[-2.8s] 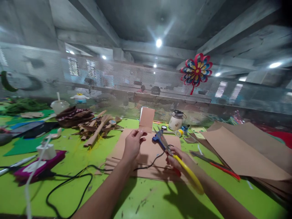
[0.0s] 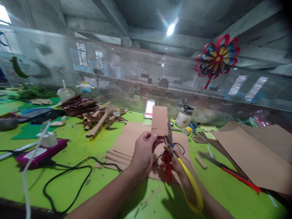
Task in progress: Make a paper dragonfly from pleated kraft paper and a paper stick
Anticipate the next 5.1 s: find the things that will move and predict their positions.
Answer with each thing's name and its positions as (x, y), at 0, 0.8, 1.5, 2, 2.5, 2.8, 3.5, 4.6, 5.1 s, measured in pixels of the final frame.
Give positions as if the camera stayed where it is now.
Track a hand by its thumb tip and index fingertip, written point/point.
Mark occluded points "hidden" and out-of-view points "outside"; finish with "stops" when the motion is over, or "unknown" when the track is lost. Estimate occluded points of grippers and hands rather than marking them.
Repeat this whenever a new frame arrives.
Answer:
scissors with yellow and red handles: (170, 150) (171, 150) (171, 150) (171, 151) (170, 150) (169, 150) (169, 152) (167, 154) (166, 154)
small rectangular kraft paper piece: (160, 120) (161, 120) (161, 120) (160, 121) (160, 121) (160, 121) (161, 121) (164, 122) (165, 124)
left hand: (160, 133)/(158, 135) (161, 134)/(160, 136) (161, 134)/(160, 136) (160, 134)/(159, 136) (160, 135)/(159, 136) (159, 133)/(159, 135) (159, 133)/(158, 135) (155, 131)/(153, 134) (153, 130)/(152, 134)
right hand: (173, 154)/(166, 149) (170, 156)/(165, 149) (171, 155)/(166, 149) (173, 155)/(166, 151) (171, 157)/(165, 160) (171, 158)/(164, 159) (171, 159)/(164, 162) (170, 162)/(166, 171) (167, 162)/(165, 168)

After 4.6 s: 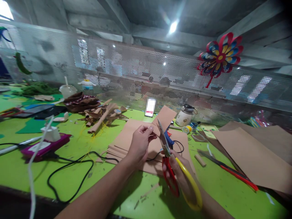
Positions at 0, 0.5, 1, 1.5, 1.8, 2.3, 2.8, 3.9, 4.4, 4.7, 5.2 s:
small rectangular kraft paper piece: (165, 119) (165, 121) (166, 123) (170, 127) (170, 127) (170, 130) (171, 131) (176, 136) (175, 137) (175, 138) (174, 140)
left hand: (155, 127)/(153, 131) (154, 126)/(152, 130) (153, 126)/(151, 130) (156, 128)/(154, 132) (156, 128)/(154, 132) (156, 126)/(154, 130) (159, 129)/(155, 133) (161, 131)/(157, 135) (159, 131)/(156, 135) stops
right hand: (170, 157)/(165, 166) (167, 157)/(164, 164) (166, 158)/(163, 164) (167, 157)/(163, 165) (167, 159)/(162, 167) (168, 160)/(163, 169) (168, 154)/(163, 158) (174, 155)/(164, 164) (174, 154)/(163, 163) unknown

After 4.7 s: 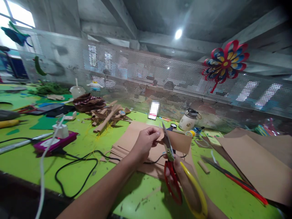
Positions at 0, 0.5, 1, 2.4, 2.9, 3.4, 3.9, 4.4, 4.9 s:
scissors with yellow and red handles: (170, 154) (170, 155) (170, 155) (176, 158) (178, 156) (186, 145) (195, 157) (208, 166) (208, 166)
small rectangular kraft paper piece: (178, 142) (177, 143) (176, 145) (167, 146) (156, 173) stops
small kraft paper circle: hidden hidden hidden (154, 135) (152, 134) (155, 134) (163, 138) (164, 139) (171, 142)
left hand: (163, 133)/(159, 137) (162, 132)/(158, 136) (161, 132)/(157, 136) (156, 136)/(154, 138) (156, 135)/(153, 137) (161, 133)/(158, 132) (163, 137)/(163, 134) (163, 137)/(162, 135) (171, 141)/(167, 139)

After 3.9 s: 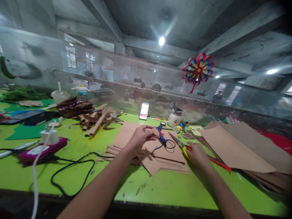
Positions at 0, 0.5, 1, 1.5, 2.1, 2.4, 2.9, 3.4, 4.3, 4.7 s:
scissors with yellow and red handles: (182, 147) (194, 149) stops
small kraft paper circle: (155, 132) (155, 133) (162, 135) (163, 136) (163, 139) (162, 140) (161, 140) (163, 137) (165, 137) (166, 139)
left hand: (155, 131)/(154, 129) (154, 131)/(154, 130) (161, 134)/(158, 132) (164, 134)/(165, 135) (161, 136)/(165, 141) (161, 137)/(164, 143) (161, 141)/(165, 144) (163, 139)/(165, 130) (166, 139)/(166, 132) (163, 139)/(165, 141)
right hand: (188, 147)/(187, 142) (160, 137)/(158, 135) (164, 139)/(166, 139) (167, 139)/(167, 140) (167, 139)/(168, 142) (167, 141)/(168, 144) (165, 143)/(163, 144) (168, 141)/(166, 139) (171, 137)/(168, 135) (170, 136)/(169, 139)

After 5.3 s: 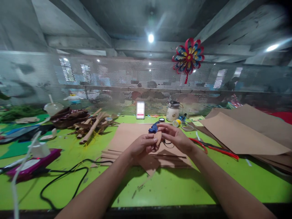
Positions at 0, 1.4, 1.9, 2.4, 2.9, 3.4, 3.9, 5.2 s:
small rectangular kraft paper piece: (149, 165) (146, 161) (184, 117) (196, 121) (195, 126) (205, 133) stops
small kraft paper circle: (157, 139) (135, 122) (145, 127) (166, 171) (159, 152) (153, 136) (157, 141) (166, 178)
left hand: (158, 141)/(160, 142) (135, 121)/(134, 124) (147, 126)/(144, 126) (168, 171)/(168, 167) (157, 165)/(160, 166) (154, 135)/(152, 136) (159, 140)/(157, 140) (163, 171)/(164, 173)
right hand: (163, 135)/(158, 130) (146, 163)/(145, 147) (180, 120)/(180, 114) (199, 123)/(197, 124) (192, 132)/(193, 134) (178, 134)/(177, 137) (176, 136)/(176, 140) (171, 165)/(170, 163)

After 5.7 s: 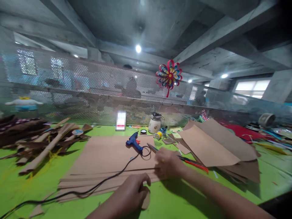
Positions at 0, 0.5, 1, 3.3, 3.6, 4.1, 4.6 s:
small kraft paper circle: (146, 199) hidden hidden (151, 194) stops
small blue paint jar: (163, 132) (163, 132) (163, 132) (152, 165) stops
black pen coated in blue paint: (165, 128) (165, 128) (166, 128) (158, 157) (158, 158) (162, 154) (165, 153)
right hand: (157, 160)/(158, 161) (164, 133)/(165, 127) (163, 131)/(166, 125) (159, 157)/(158, 153) (157, 158)/(157, 156) (166, 146)/(167, 149) (167, 144)/(169, 147)

